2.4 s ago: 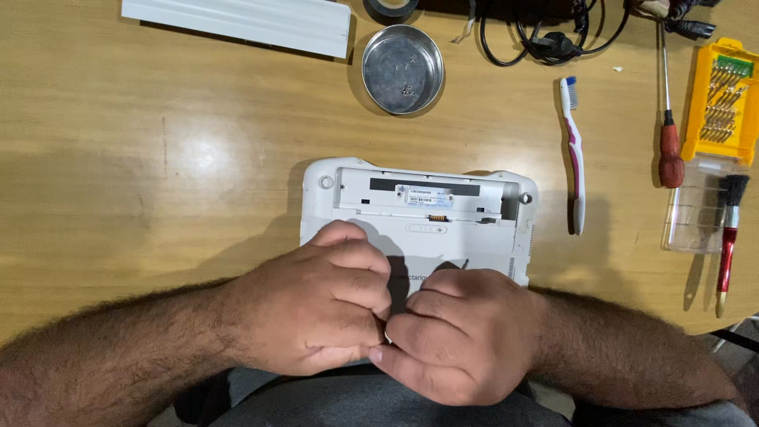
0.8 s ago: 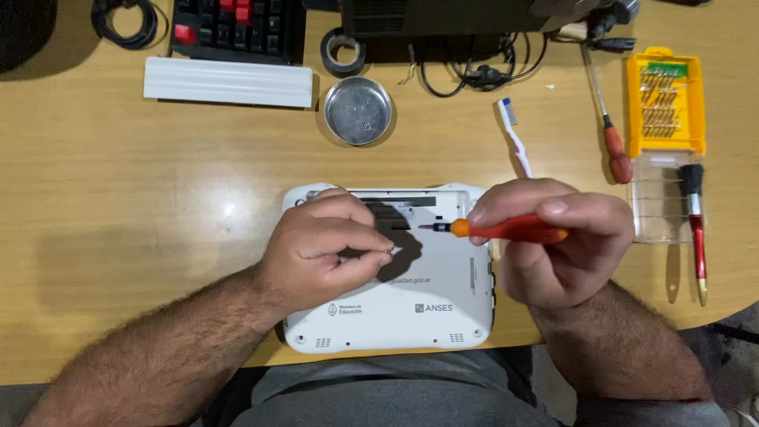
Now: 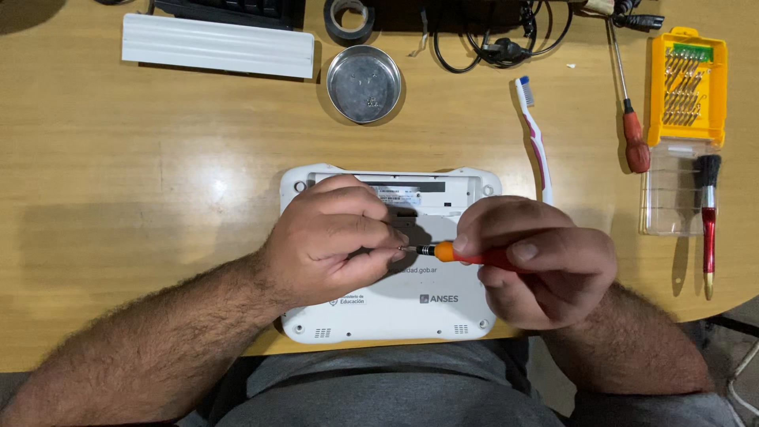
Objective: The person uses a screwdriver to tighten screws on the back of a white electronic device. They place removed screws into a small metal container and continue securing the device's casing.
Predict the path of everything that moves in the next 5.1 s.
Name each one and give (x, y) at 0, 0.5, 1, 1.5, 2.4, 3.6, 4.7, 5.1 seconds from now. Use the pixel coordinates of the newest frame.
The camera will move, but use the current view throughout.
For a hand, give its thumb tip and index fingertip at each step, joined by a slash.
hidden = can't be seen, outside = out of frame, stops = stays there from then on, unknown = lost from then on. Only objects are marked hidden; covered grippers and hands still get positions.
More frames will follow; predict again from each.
orange and red precision screwdriver: (472, 254) (469, 258) (536, 197) (503, 187) (499, 190) stops
tiny silver screw: (400, 248) (400, 249) (471, 200) (468, 191) stops
left hand: (409, 249)/(395, 246) (403, 244)/(392, 244) (384, 228)/(384, 178) (356, 203)/(373, 188) stops
right hand: (499, 273)/(524, 257) (475, 278)/(507, 266) (543, 218)/(583, 184) (498, 191)/(519, 174) (494, 193)/(512, 177) (514, 200)/(513, 194) (506, 199)/(518, 187) (491, 198)/(525, 195)

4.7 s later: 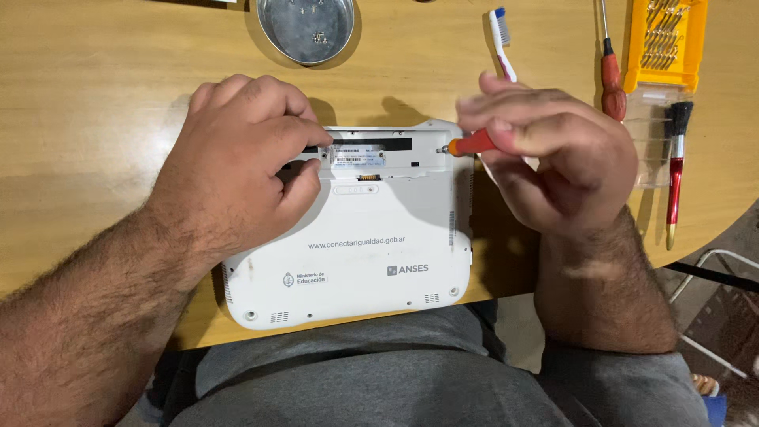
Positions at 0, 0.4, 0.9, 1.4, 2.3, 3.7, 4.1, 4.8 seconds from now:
right hand: (483, 154)/(498, 139) (465, 153)/(505, 149) (494, 144)/(517, 143) (464, 155)/(501, 149) (463, 157)/(511, 139) (466, 151)/(518, 148) (465, 157)/(527, 139) (464, 146)/(507, 142)

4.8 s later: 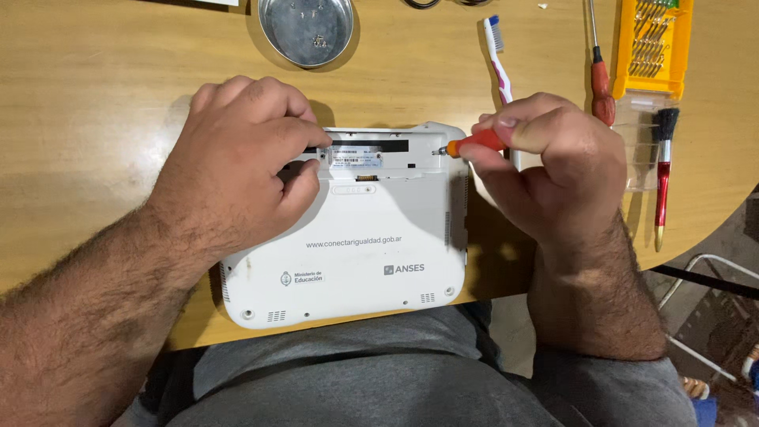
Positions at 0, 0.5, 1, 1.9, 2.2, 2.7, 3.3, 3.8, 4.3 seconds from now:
orange and red precision screwdriver: (473, 144) (468, 147) (463, 154) (489, 159) (484, 159) (455, 202) (432, 220) (433, 220) (436, 230)
tiny silver screw: hidden hidden hidden hidden hidden (325, 178) (344, 203) (345, 205) (348, 210)
left hand: (306, 164)/(325, 150) (310, 167)/(328, 146) (310, 165)/(318, 128) (294, 54)/(307, 61) (309, 33)/(306, 35) (311, 165)/(317, 158) (338, 199)/(342, 197) (338, 206)/(344, 200) (345, 210)/(344, 203)
right hand: (460, 148)/(502, 144) (462, 161)/(480, 147) (457, 169)/(458, 151) (499, 169)/(518, 156) (498, 171)/(527, 167) (487, 236)/(535, 229) (465, 251)/(506, 255) (466, 247)/(492, 258) (463, 259)/(503, 266)

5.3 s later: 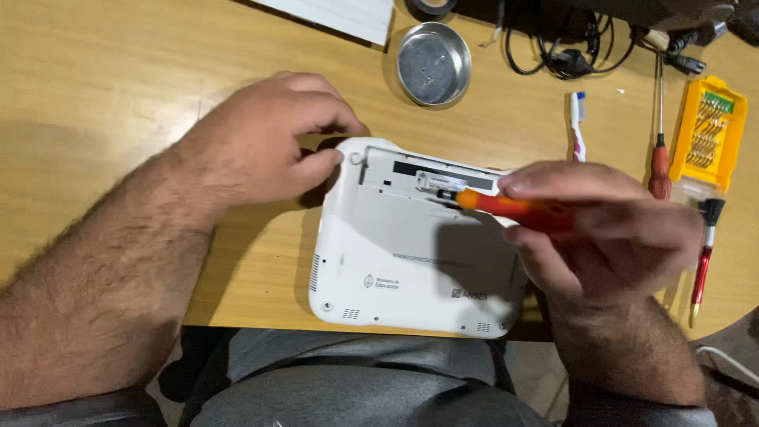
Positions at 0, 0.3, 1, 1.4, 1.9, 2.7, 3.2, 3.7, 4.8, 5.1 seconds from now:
orange and red precision screwdriver: (504, 208) (412, 167) (393, 162) (377, 162) (363, 159) (371, 147) (380, 150) (375, 156) stops
tiny silver screw: (428, 192) (361, 169) (348, 164) (343, 165) (337, 164) hidden hidden hidden hidden hidden
left hand: (333, 153)/(359, 134) (338, 160)/(358, 136) (329, 161)/(356, 140) (331, 160)/(356, 139) (332, 161)/(355, 141) (393, 168)/(380, 146) (400, 183)/(363, 142) (397, 195)/(371, 143) (397, 188)/(376, 147) (371, 156)/(358, 161)
right hand: (518, 227)/(585, 232) (416, 193)/(444, 158) (393, 182)/(419, 158) (392, 178)/(397, 155) (377, 169)/(384, 159) (379, 152)/(381, 138) (363, 173)/(398, 144) (360, 171)/(394, 150) (370, 171)/(387, 150) (375, 156)/(379, 146)

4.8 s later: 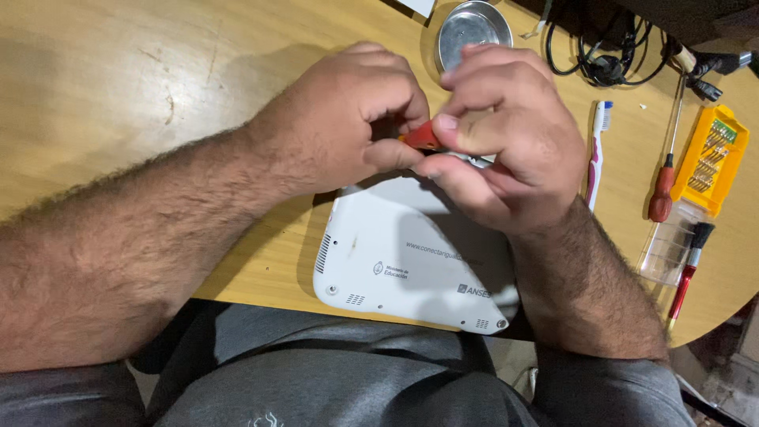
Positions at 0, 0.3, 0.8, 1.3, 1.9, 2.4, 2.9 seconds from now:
orange and red precision screwdriver: (420, 138) (422, 134) (425, 139) (416, 143) (421, 145) (410, 142) (400, 146)
left hand: (436, 176)/(420, 129) (413, 139)/(398, 142) (420, 150)/(420, 140) (418, 171)/(401, 138) (366, 114)/(380, 106) (362, 116)/(376, 111) (364, 118)/(380, 117)
right hand: (424, 156)/(446, 136) (433, 140)/(442, 130) (431, 150)/(449, 142) (416, 161)/(442, 147) (398, 169)/(460, 147) (411, 150)/(432, 124) (399, 150)/(400, 140)

